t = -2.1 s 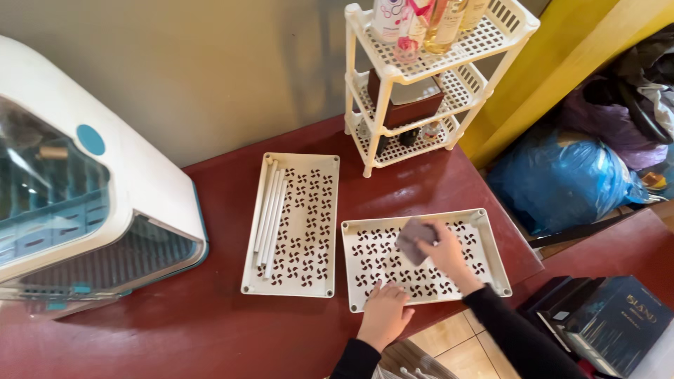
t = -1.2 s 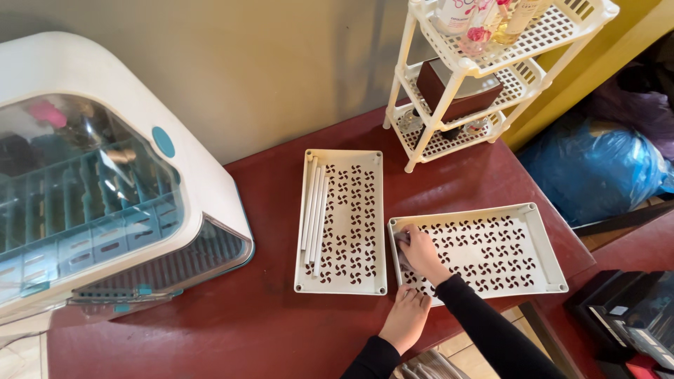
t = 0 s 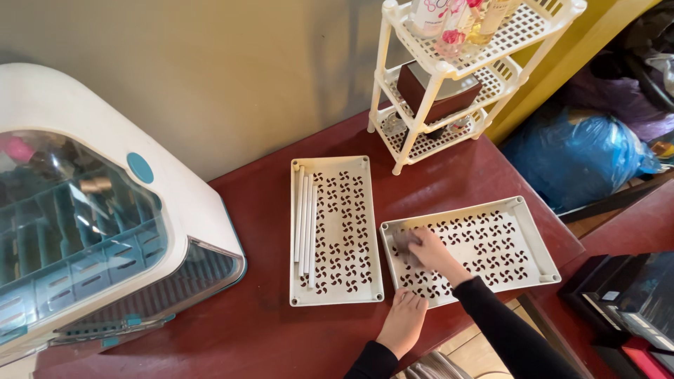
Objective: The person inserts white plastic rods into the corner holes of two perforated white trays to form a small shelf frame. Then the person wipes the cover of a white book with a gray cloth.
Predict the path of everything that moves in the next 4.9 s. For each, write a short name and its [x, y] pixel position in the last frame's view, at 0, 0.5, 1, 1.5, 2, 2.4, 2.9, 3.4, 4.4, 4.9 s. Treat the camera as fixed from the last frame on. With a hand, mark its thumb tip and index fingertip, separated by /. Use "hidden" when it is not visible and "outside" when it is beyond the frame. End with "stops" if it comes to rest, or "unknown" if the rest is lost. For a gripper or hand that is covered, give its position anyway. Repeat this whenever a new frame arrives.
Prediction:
gray cloth: [406, 244] [401, 257] [403, 252] [416, 247] [407, 276] [396, 243] [429, 280] [440, 247] [483, 243] [504, 247]
left hand: [420, 313]/[422, 309] [420, 312]/[423, 305] [422, 310]/[422, 308] [418, 314]/[426, 302] [419, 313]/[423, 307] [416, 316]/[427, 306] [414, 314]/[421, 309] [420, 311]/[402, 299] [421, 310]/[406, 299] [433, 311]/[408, 295]
right hand: [413, 248]/[409, 243] [411, 271]/[396, 262] [402, 260]/[390, 237] [420, 249]/[420, 237] [412, 276]/[403, 270] [398, 247]/[396, 235] [435, 276]/[419, 276] [455, 263]/[420, 256] [482, 265]/[465, 239] [510, 264]/[494, 238]

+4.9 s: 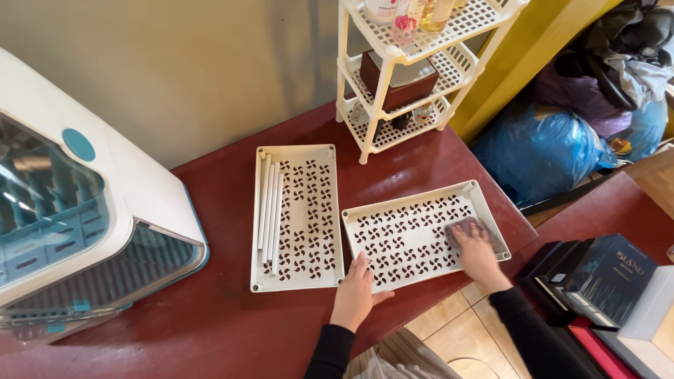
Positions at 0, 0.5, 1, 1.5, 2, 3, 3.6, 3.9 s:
gray cloth: [461, 231] [441, 231] [372, 228] [387, 221] [460, 203] [403, 245] [449, 243] [387, 267]
left hand: [392, 293]/[368, 279] [359, 264]/[346, 240] [362, 265]/[348, 238] [365, 265]/[352, 238] [358, 264]/[352, 238] [365, 267]/[354, 238] stops
right hand: [467, 246]/[453, 222] [449, 244]/[428, 231] [391, 239]/[360, 227] [378, 237]/[371, 215] [461, 217]/[455, 192] [403, 267]/[386, 251] [444, 258]/[435, 247] [391, 278]/[386, 279]

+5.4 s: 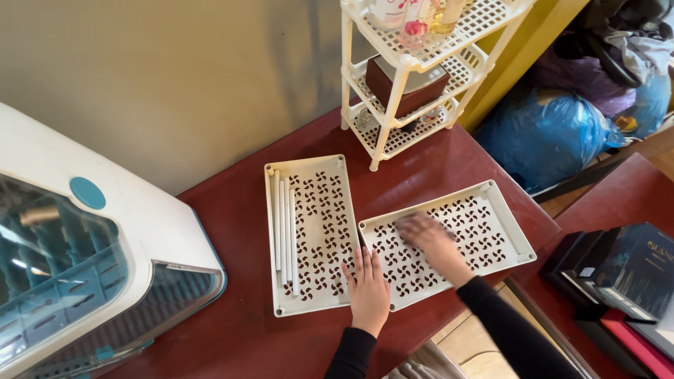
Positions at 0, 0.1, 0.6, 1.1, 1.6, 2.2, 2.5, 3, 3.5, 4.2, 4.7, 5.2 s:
gray cloth: [416, 225] [449, 217] [413, 221] [484, 213] [412, 246] [428, 221] [415, 219] [405, 262] [454, 253] [537, 202] [533, 214] [528, 226]
left hand: [383, 278]/[372, 251] [383, 278]/[371, 251] [381, 278]/[371, 251] [381, 276]/[370, 250] [381, 275]/[371, 249] [383, 275]/[374, 249] [381, 275]/[370, 249] [382, 275]/[372, 249] [383, 278]/[372, 251] [380, 277]/[374, 253] [375, 268]/[362, 245] [316, 281]/[299, 263]
right hand: [425, 242]/[404, 228] [459, 233]/[436, 216] [422, 238]/[405, 219] [480, 231]/[475, 208] [421, 267]/[404, 247] [422, 238]/[418, 213] [424, 238]/[407, 223] [416, 282]/[396, 273] [452, 270]/[436, 260] [545, 226]/[536, 206] [506, 221]/[506, 208] [395, 252]/[389, 244]

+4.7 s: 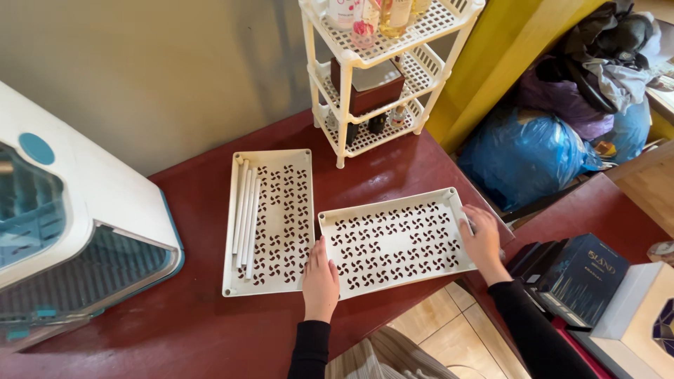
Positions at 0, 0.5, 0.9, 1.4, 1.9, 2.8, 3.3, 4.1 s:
white plastic rod: [253, 228] [253, 228] [258, 218] [321, 198] [351, 225] [334, 191] [333, 169] [325, 192]
left hand: [331, 260]/[320, 237] [276, 271]/[260, 253] [273, 267]/[257, 241] [315, 249]/[316, 234] [346, 281]/[348, 270] [330, 224]/[330, 218] [329, 205]/[328, 199] [324, 216]/[322, 210]
right hand: [462, 222]/[462, 210] [350, 245]/[346, 237] [314, 247]/[309, 239] [317, 230]/[315, 219] [348, 260]/[349, 255] [333, 219]/[333, 208] [331, 200]/[332, 191] [323, 211]/[326, 207]

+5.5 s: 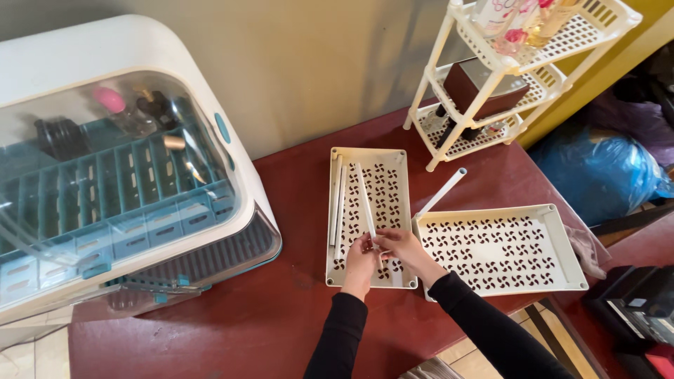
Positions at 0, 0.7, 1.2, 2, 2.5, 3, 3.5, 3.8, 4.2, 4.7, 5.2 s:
white perforated tray: [498, 252] [498, 252] [498, 252] [487, 268] [481, 271] [486, 271] [485, 271] [489, 268] [498, 258] stops
white plastic rod: [366, 205] [481, 237] [620, 254] [657, 220] [631, 210] [605, 196] [612, 197] [616, 198] [606, 194] stops
left hand: [377, 251]/[372, 234] [459, 283]/[457, 267] [549, 282]/[547, 275] [570, 253]/[558, 225] [557, 243]/[556, 214] [559, 245]/[557, 215] [559, 245]/[556, 215] [564, 240]/[561, 214] [579, 259]/[571, 232] [528, 269]/[527, 251] [401, 250]/[388, 231]
right hand: [379, 239]/[376, 234] [461, 274]/[454, 260] [561, 271]/[562, 264] [593, 215]/[594, 215] [575, 215]/[576, 214] [567, 211]/[571, 210] [569, 210]/[571, 209] [576, 213]/[585, 199] [569, 236]/[592, 219] [529, 262]/[530, 249] [429, 252]/[421, 244]

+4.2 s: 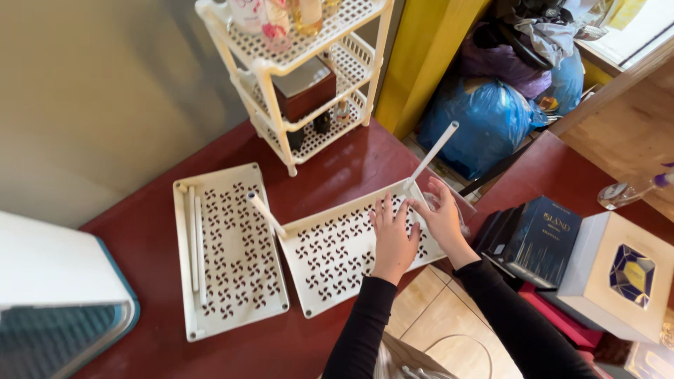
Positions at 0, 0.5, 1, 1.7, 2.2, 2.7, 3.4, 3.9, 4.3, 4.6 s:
white plastic rod: [200, 251] [200, 251] [200, 251] [223, 238] [258, 234] [323, 257] [323, 271] [319, 286] [317, 293] [312, 300]
left hand: [418, 225]/[407, 201] [363, 257]/[357, 240] [253, 273]/[232, 260] [236, 279]/[223, 263] [267, 290]/[263, 272] [314, 301]/[308, 294] [308, 304]/[306, 300] [309, 309]/[304, 307] stops
right hand: [412, 202]/[430, 179] [377, 242]/[379, 227] [283, 264]/[277, 258] [262, 264]/[261, 253] [250, 282]/[249, 268] [306, 294]/[308, 289] [307, 300]/[308, 296] [304, 309]/[304, 302] [305, 310]/[306, 305] [304, 312]/[305, 308]

